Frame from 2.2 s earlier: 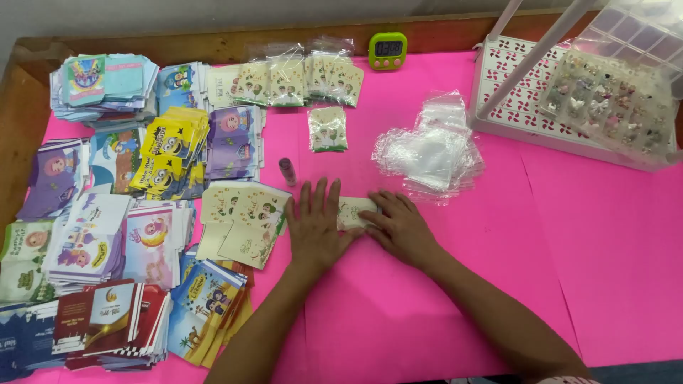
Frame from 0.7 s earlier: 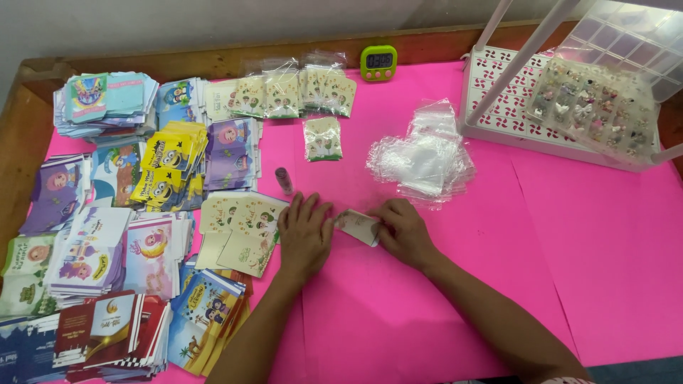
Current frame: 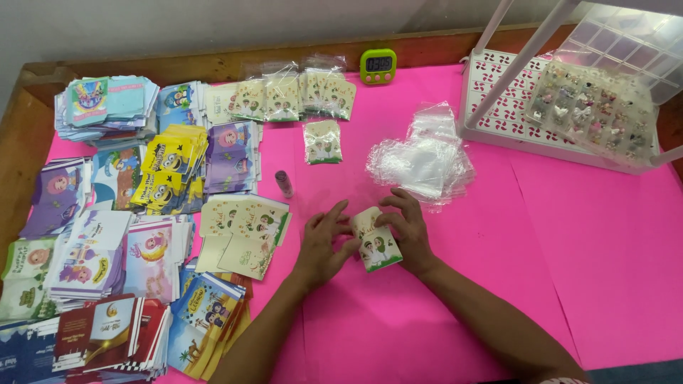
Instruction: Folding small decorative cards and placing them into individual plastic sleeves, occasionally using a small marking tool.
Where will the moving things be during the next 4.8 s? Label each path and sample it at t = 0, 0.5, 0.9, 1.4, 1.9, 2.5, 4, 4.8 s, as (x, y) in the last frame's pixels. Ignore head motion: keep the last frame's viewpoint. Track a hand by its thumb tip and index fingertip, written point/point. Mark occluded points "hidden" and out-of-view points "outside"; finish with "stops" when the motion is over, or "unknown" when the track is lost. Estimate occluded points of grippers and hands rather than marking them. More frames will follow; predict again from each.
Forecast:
cream illustrated card: (376, 239) (351, 229) (351, 230) (348, 231) (348, 234) (350, 246) (340, 206) (343, 214)
clear plastic sleeve: hidden hidden (386, 205) (374, 209) (365, 218) (360, 227) (362, 259) (368, 262)
left hand: (361, 241)/(349, 204) (342, 230)/(341, 224) (339, 229)/(339, 226) (345, 227)/(340, 227) (341, 227)/(338, 229) (347, 235)/(343, 238) (340, 228)/(329, 200) (332, 225)/(330, 206)
right hand: (367, 232)/(377, 222) (373, 215)/(395, 188) (392, 208)/(389, 204) (377, 219)/(372, 212) (369, 223)/(370, 214) (365, 225)/(366, 195) (364, 236)/(366, 230) (369, 230)/(371, 218)

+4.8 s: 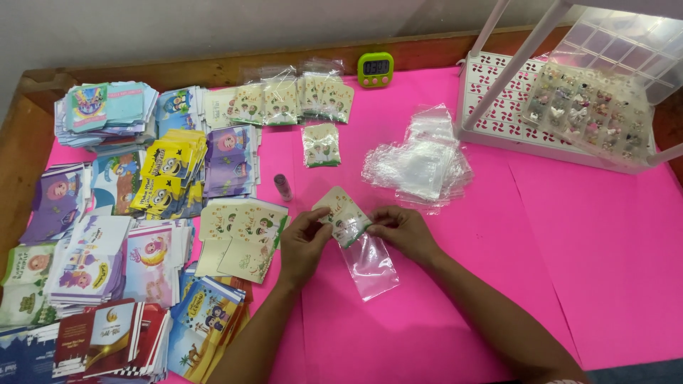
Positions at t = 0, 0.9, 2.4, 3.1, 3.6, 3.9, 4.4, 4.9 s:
cream illustrated card: (341, 215) (350, 225) (362, 245) (365, 251) (366, 248) (367, 251) (367, 253) (371, 260)
left hand: (331, 226)/(328, 207) (334, 233)/(328, 202) (343, 237)/(346, 222) (344, 236)/(345, 228) (346, 235)/(348, 225) (347, 236)/(348, 226) (349, 238)/(348, 227) (352, 245)/(352, 239)
right hand: (368, 231)/(370, 219) (369, 243)/(369, 203) (372, 240)/(365, 207) (370, 246)/(362, 210) (370, 252)/(361, 215) (369, 252)/(361, 218) (369, 254)/(360, 221) (370, 253)/(362, 223)

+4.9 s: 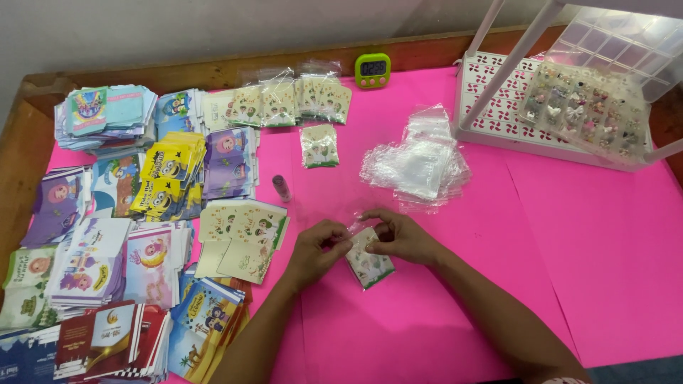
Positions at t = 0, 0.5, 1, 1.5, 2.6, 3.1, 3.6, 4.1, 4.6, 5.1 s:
cream illustrated card: (369, 258) (370, 258) (372, 254) (372, 252) (332, 157) (317, 147) stops
clear plastic sleeve: (368, 254) (368, 253) (370, 251) (370, 249) (331, 154) (316, 144) stops
left hand: (351, 243)/(350, 237) (353, 245)/(352, 235) (353, 246)/(355, 232) (352, 244)/(353, 229) (334, 228)/(319, 197) (334, 233)/(328, 202) (336, 234)/(331, 205) (336, 234)/(332, 205) (327, 228)/(335, 219) (281, 214)/(281, 218)
right hand: (368, 251)/(360, 222) (368, 251)/(360, 217) (365, 247)/(359, 216) (364, 241)/(360, 214) (349, 163)/(348, 166) (331, 156)/(327, 152) (314, 164)/(325, 147) (313, 167)/(321, 150) (328, 186)/(328, 189) (320, 216)/(321, 192)

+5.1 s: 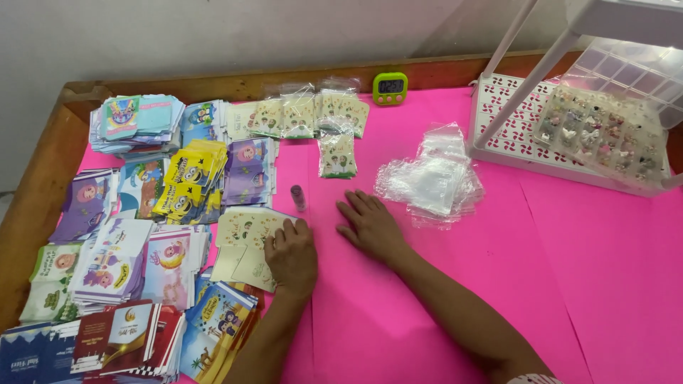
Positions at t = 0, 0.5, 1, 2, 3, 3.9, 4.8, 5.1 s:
cream illustrated card with white back: (264, 249) (268, 249) (264, 247) (264, 247) (314, 257) (345, 245) stops
left hand: (300, 225)/(300, 230) (300, 229)/(301, 235) (296, 229)/(292, 231) (305, 232)/(291, 229) (325, 229)/(321, 230) (322, 233)/(314, 219) (308, 204)/(295, 198) (306, 202)/(297, 193)
right hand: (337, 228)/(339, 205) (337, 228)/(339, 204) (337, 228)/(338, 205) (338, 229)/(339, 205) (340, 222)/(340, 206) (351, 213)/(350, 209) stops

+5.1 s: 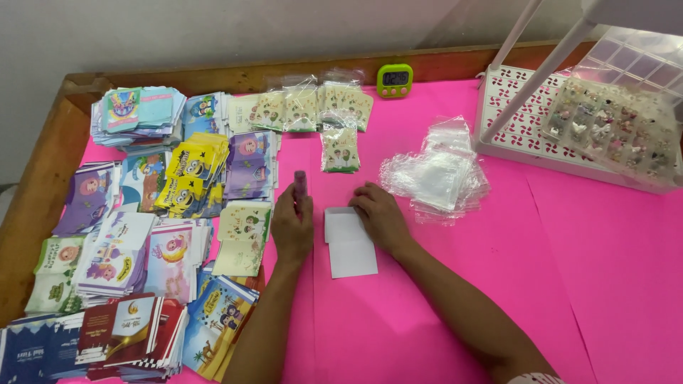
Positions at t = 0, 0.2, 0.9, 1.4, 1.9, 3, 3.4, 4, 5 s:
small purple glue stick: (300, 187) (304, 184) (319, 206) (321, 203) (326, 202) (333, 215) (332, 224) (320, 211) (330, 198)
left hand: (308, 196)/(299, 187) (303, 197)/(298, 182) (322, 208)/(313, 188) (326, 207)/(318, 184) (327, 207)/(325, 183) (331, 221)/(342, 205) (332, 232)/(343, 214) (322, 213)/(321, 194) (332, 204)/(330, 184)
right hand: (353, 206)/(350, 204) (354, 206)/(350, 203) (355, 205)/(351, 200) (355, 206)/(351, 199) (354, 205)/(350, 205) (353, 206)/(349, 207) (353, 206)/(349, 206) (351, 209)/(349, 208) (349, 215)/(357, 176)

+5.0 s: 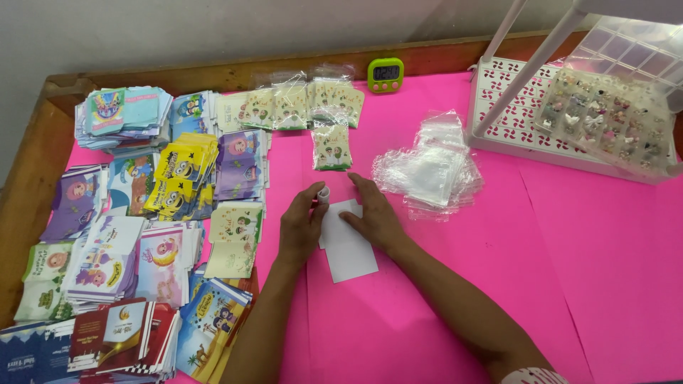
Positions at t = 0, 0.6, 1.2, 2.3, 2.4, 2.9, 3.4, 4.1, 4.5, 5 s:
small purple glue stick: (322, 196) (346, 191) (352, 190) (282, 182) stops
left hand: (324, 203)/(322, 183) (349, 198)/(346, 179) (355, 197)/(352, 181) (296, 189)/(274, 168) (296, 188)/(275, 168) (294, 214)/(278, 192) (301, 219)/(310, 217) (315, 220)/(318, 219) (318, 223)/(318, 217) (322, 228)/(319, 217)
right hand: (343, 213)/(349, 173) (342, 213)/(350, 170) (344, 214)/(351, 171) (342, 213)/(342, 184) (341, 214)/(342, 186) (339, 214)/(339, 193) (343, 212)/(339, 196) (343, 212)/(343, 210) stops

